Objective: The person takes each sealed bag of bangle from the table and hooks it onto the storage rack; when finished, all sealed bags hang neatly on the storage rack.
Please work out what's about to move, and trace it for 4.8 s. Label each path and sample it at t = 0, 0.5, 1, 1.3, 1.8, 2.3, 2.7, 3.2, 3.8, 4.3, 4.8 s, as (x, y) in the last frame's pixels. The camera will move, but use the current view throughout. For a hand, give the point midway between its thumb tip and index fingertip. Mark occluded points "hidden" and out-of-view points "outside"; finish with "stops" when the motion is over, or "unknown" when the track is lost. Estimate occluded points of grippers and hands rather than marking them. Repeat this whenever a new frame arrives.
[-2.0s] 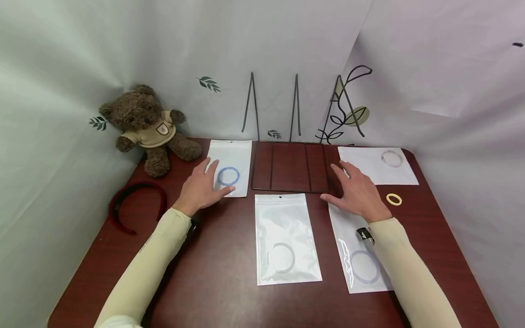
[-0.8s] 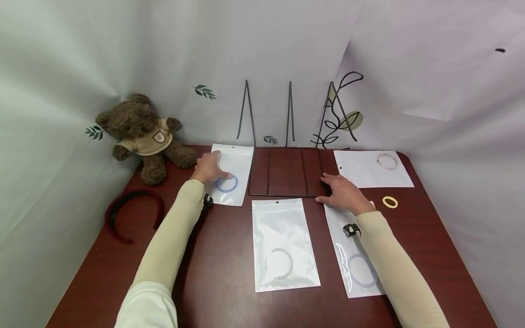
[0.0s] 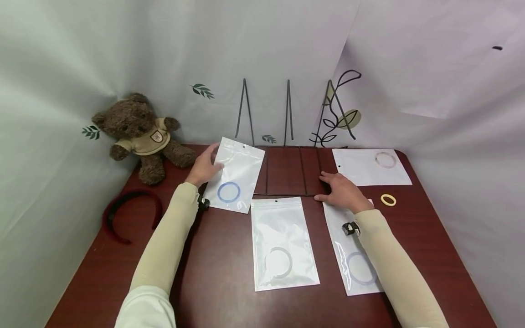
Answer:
sealed bag with blue bangle: (235, 176) (235, 176) (226, 172) (225, 174) (227, 176) (245, 176) (261, 176) (240, 169) (241, 160) (244, 145) (245, 132)
left hand: (216, 152) (216, 151) (200, 143) (199, 144) (198, 154) (213, 152) (229, 149) (206, 143) (209, 132) (214, 116) (214, 104)

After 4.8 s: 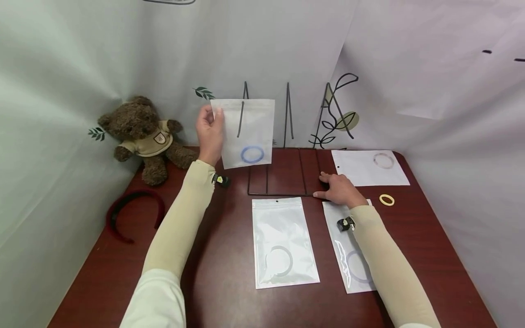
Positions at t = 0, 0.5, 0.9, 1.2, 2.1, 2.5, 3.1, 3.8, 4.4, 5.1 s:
sealed bag with blue bangle: (245, 133) (246, 122) stops
sealed bag with white bangle: (282, 242) (282, 242) (282, 242) (282, 242) (282, 242) (282, 242) (282, 242) (284, 242) (279, 227) (283, 199)
left hand: (216, 106) (216, 94) (215, 95) (211, 97) (217, 153) (240, 183) (253, 205) (253, 210) (255, 198) (255, 172)

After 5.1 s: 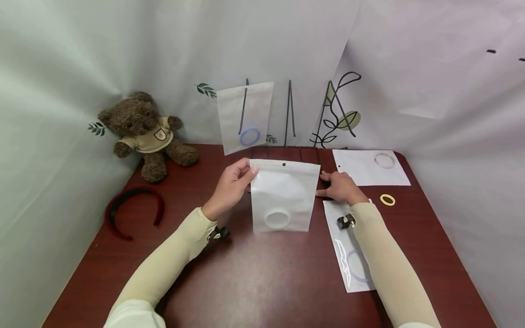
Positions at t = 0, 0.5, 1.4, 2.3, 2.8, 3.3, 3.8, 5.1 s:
sealed bag with white bangle: (283, 197) (290, 184) (292, 159) (290, 127) (288, 118) stops
left hand: (256, 170) (261, 155) (264, 133) (266, 104) (264, 93) (262, 94) (256, 109) (250, 183)

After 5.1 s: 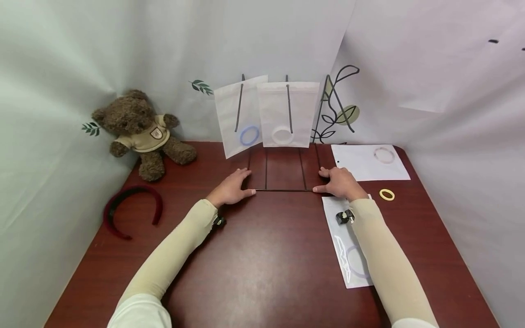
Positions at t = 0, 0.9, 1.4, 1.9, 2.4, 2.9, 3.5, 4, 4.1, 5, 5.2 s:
sealed bag with lavender bangle: (349, 241) (349, 241) (349, 241) (357, 241) (355, 243) (337, 237) (318, 223) (301, 200) (299, 196) (289, 159) (288, 155)
right hand: (314, 180) (318, 177) (341, 189) (345, 203) (341, 202) (334, 199) (321, 187) (308, 173) (306, 170) (295, 131) (293, 124)

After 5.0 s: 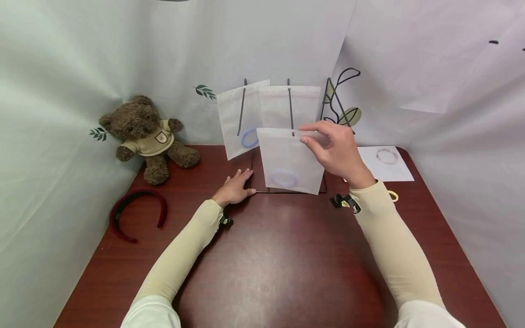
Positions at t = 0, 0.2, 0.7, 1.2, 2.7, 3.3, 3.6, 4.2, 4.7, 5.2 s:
sealed bag with lavender bangle: (292, 160) (291, 157) (288, 138) (288, 124) (292, 121) stops
right hand: (297, 133) (295, 127) (293, 108) (291, 93) (313, 114) (339, 143) (347, 158) (349, 171) (347, 161) (347, 159)

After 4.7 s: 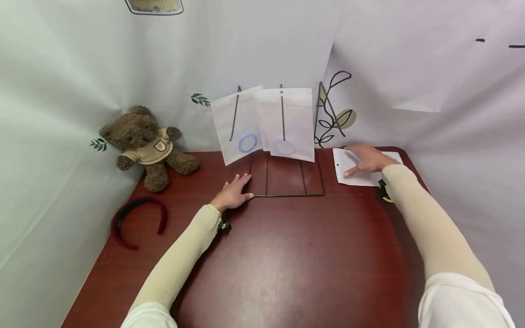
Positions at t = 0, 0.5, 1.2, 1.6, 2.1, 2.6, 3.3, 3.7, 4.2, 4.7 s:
sealed bag with pinkish mottled bangle: (369, 169) (374, 171) (370, 162) (374, 158) (385, 146) (383, 143) (368, 167) (352, 175) (339, 167) (335, 167)
right hand: (344, 162) (344, 160) (357, 142) (373, 132) (397, 117) (409, 113) (398, 141) (381, 147) (371, 137) (368, 135)

